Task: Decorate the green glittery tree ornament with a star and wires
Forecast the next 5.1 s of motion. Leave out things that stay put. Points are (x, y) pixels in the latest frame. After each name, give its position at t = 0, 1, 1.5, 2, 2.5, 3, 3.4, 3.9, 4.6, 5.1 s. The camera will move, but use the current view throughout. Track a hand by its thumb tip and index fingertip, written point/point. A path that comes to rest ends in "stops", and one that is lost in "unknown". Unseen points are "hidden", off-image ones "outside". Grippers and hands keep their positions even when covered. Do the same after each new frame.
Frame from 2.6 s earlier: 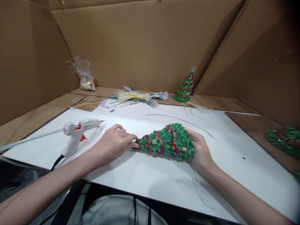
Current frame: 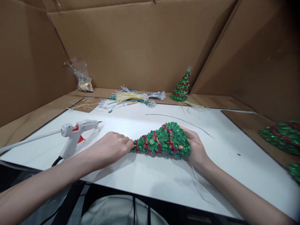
right hand: (174, 136)/(170, 135) (174, 134)/(175, 139) (174, 134)/(178, 139) (175, 133)/(179, 140) (176, 132)/(179, 140) (175, 134)/(179, 139) (176, 133)/(178, 139) (176, 135)/(182, 141) (176, 134)/(177, 138) (177, 134)/(180, 140)

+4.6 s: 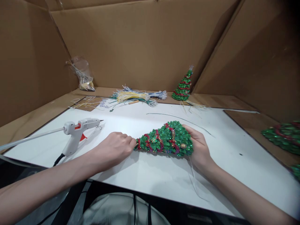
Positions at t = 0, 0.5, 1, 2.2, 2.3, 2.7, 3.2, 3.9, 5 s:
left hand: (125, 145)/(128, 149) (126, 145)/(128, 149) (127, 145)/(128, 149) (126, 146)/(128, 149) (125, 146)/(128, 149) (132, 144)/(133, 145) (131, 140)/(136, 139) (113, 151)/(124, 145) unknown
right hand: (177, 133)/(178, 136) (178, 133)/(181, 139) (178, 133)/(180, 138) (179, 134)/(185, 140) (179, 134)/(185, 140) (178, 133)/(183, 139) (175, 133)/(176, 137) (173, 139)/(168, 137) (172, 143)/(170, 138)

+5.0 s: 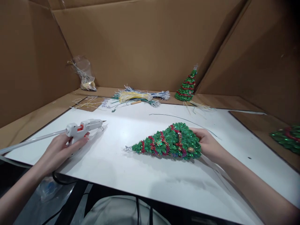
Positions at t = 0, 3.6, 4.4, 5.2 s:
white hot glue gun: hidden (88, 129) (79, 136) (80, 136)

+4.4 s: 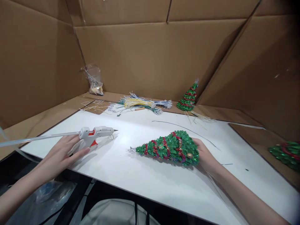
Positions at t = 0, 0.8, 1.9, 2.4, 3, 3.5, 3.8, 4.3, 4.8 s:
left hand: (87, 148)/(84, 142) (123, 162)/(133, 155) (133, 164)/(144, 152) stops
right hand: (179, 149)/(175, 145) (180, 149)/(179, 149) (178, 150)/(176, 148) (178, 150)/(177, 148) (178, 149)/(180, 150) (178, 149)/(178, 149) stops

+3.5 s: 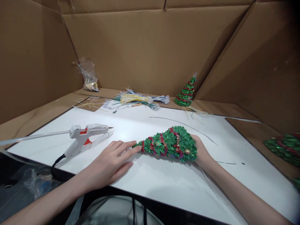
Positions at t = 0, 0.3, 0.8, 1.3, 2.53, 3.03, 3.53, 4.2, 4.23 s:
right hand: (175, 145)/(176, 145) (173, 144)/(175, 145) (173, 144)/(175, 145) (174, 144)/(174, 144) (181, 143)/(174, 136) (188, 132)/(183, 141) (190, 132)/(184, 143) (192, 132)/(189, 148) (192, 132)/(188, 148)

